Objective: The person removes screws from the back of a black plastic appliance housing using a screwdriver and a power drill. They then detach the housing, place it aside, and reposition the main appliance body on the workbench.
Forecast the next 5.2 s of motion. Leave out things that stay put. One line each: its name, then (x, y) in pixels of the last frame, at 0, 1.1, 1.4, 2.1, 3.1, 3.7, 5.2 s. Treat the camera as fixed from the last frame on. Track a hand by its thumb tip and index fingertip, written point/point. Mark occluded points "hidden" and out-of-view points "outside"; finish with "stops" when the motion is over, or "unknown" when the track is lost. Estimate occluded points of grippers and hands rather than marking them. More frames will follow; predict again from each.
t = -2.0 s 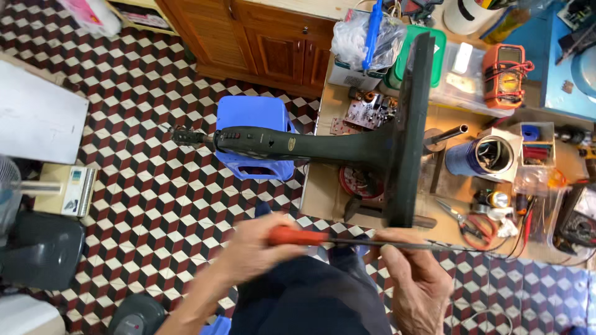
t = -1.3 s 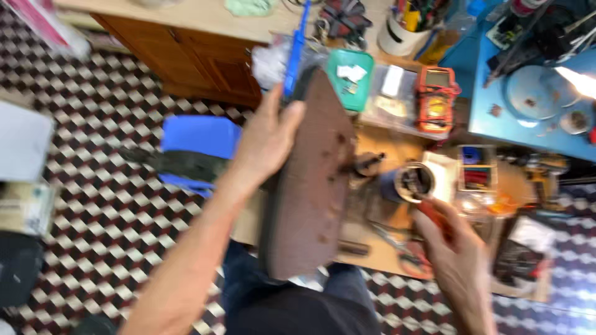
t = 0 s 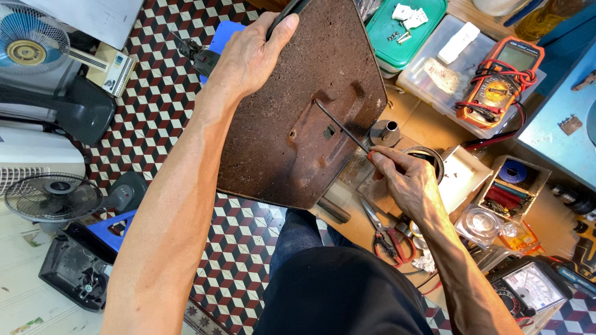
long red-handled screwdriver: (363, 149) (362, 139) (366, 129) (370, 131) (369, 134) (373, 137) (459, 220)
left hand: (287, 28)/(282, 20) (285, 29)/(290, 20) (286, 25)/(291, 15) (350, 104)/(358, 107) (349, 113)/(355, 112) (340, 116)/(355, 107) (386, 157)/(385, 155)
right hand: (377, 158)/(373, 151) (369, 152)/(379, 152) (374, 136)/(383, 126) (369, 146)/(390, 140) (407, 154)/(409, 142) (409, 149)/(398, 146) (452, 225)/(460, 233)

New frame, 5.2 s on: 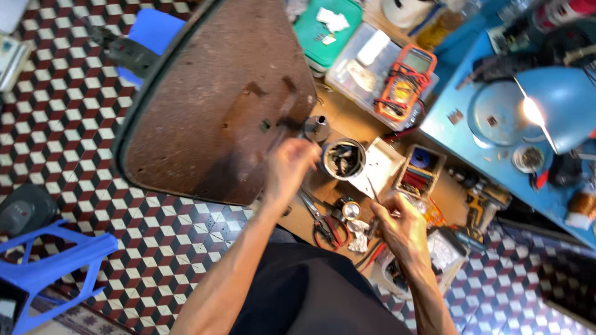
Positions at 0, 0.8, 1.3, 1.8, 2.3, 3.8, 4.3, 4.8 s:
long red-handled screwdriver: (378, 201) (309, 202) (299, 190) (298, 184) (300, 181) (303, 177) stops
left hand: (316, 150)/(315, 148) (285, 180)/(295, 172) (271, 160)/(275, 156) (270, 158)/(274, 156) (184, 118)/(175, 98) (168, 77)/(160, 84) stops
right hand: (373, 206)/(379, 213) (312, 215)/(318, 211) (305, 202)/(302, 190) (303, 196)/(303, 181) (307, 180)/(302, 185) (303, 182)/(311, 178) stops

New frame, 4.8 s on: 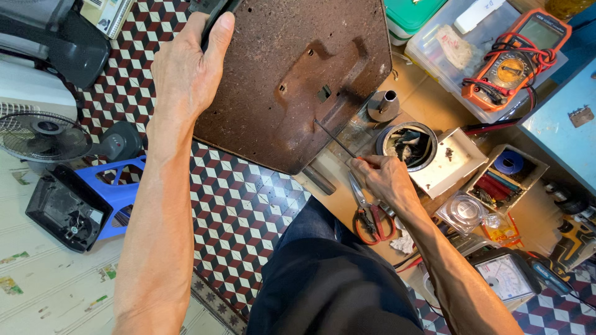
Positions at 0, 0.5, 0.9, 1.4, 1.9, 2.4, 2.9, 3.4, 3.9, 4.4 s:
long red-handled screwdriver: (353, 156) (353, 156) (346, 156) (348, 162) (345, 160) (345, 158) (346, 156) (343, 155) (336, 148) (335, 152)
left hand: (224, 24)/(218, 30) (225, 24)/(218, 28) (222, 26)/(216, 31) (224, 24)/(217, 29) (222, 24)/(216, 30) (240, 105)/(243, 98) (336, 128)/(338, 134) (334, 130)/(339, 136) (328, 132)/(338, 132) (325, 134)/(341, 132)
right hand: (355, 161)/(360, 161) (355, 163)/(364, 160) (353, 160)/(351, 174) (355, 158)/(349, 173) (351, 161)/(354, 172) (354, 164)/(362, 166) (347, 167)/(358, 156) (350, 174)/(366, 166) (342, 152)/(350, 156) (342, 153)/(352, 156)

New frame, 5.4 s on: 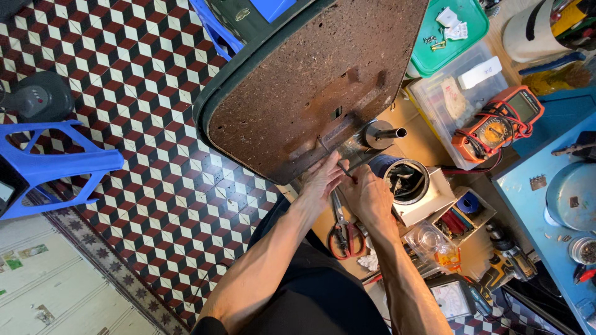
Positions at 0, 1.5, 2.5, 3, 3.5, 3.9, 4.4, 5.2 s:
long red-handled screwdriver: (347, 174) (435, 260) (407, 230) stops
black fan stand with rusty base plate: (309, 86) (309, 86) (309, 86) (313, 82) (319, 80) (320, 75) (321, 80) (328, 78)
left hand: (336, 153)/(339, 155) (417, 223)/(416, 213) (185, 128)/(180, 91) (210, 112)/(208, 72) (216, 106)/(217, 71) (217, 106)/(219, 73) (242, 88)/(240, 56) (324, 58)/(316, 6)
right hand: (344, 176)/(354, 176) (430, 254)/(421, 259) (337, 182)/(333, 172) (290, 96)/(286, 96) (343, 108)/(337, 103) (315, 117)/(310, 107) (320, 103)/(312, 103) (360, 229)/(367, 223)

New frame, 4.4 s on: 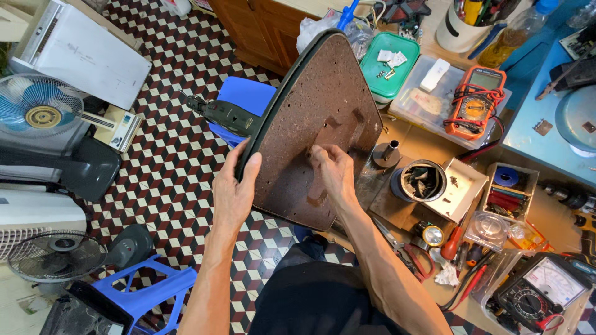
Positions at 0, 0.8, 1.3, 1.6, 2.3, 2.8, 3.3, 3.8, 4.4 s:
black fan stand with rusty base plate: (312, 135) (320, 132) (324, 133) (326, 132) (325, 132) (325, 135) stops
small thin metal tool: hidden hidden hidden hidden hidden (478, 251) (370, 190) (339, 178) (323, 169)
left hand: (256, 157)/(250, 142) (293, 119)/(278, 96) (302, 114)/(293, 97) (302, 117)/(289, 98) (297, 116)/(292, 97) (292, 114)/(293, 96) (285, 112)/(288, 94) stops
right hand: (315, 149)/(312, 152) (408, 238)/(413, 231) (463, 257)/(465, 253) (463, 246)/(464, 243) (457, 255)/(459, 259) (468, 259)/(473, 257) (381, 207)/(377, 199) (351, 189)/(346, 185) (332, 177)/(327, 174)

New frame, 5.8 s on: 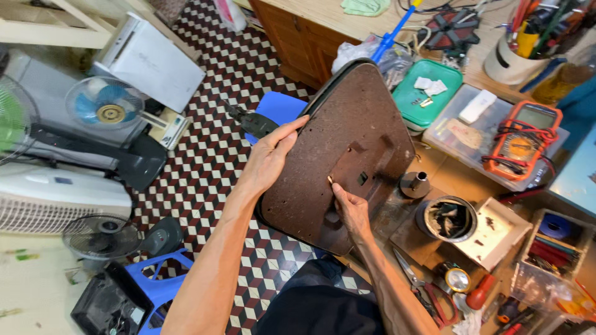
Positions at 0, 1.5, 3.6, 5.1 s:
black fan stand with rusty base plate: (335, 160) (354, 158) (352, 159) (342, 176)
left hand: (295, 134)/(305, 121) (304, 134)/(309, 120) (305, 138)/(298, 114) (305, 133)/(295, 127)
right hand: (336, 187)/(336, 207) (422, 179)/(428, 177) outside outside

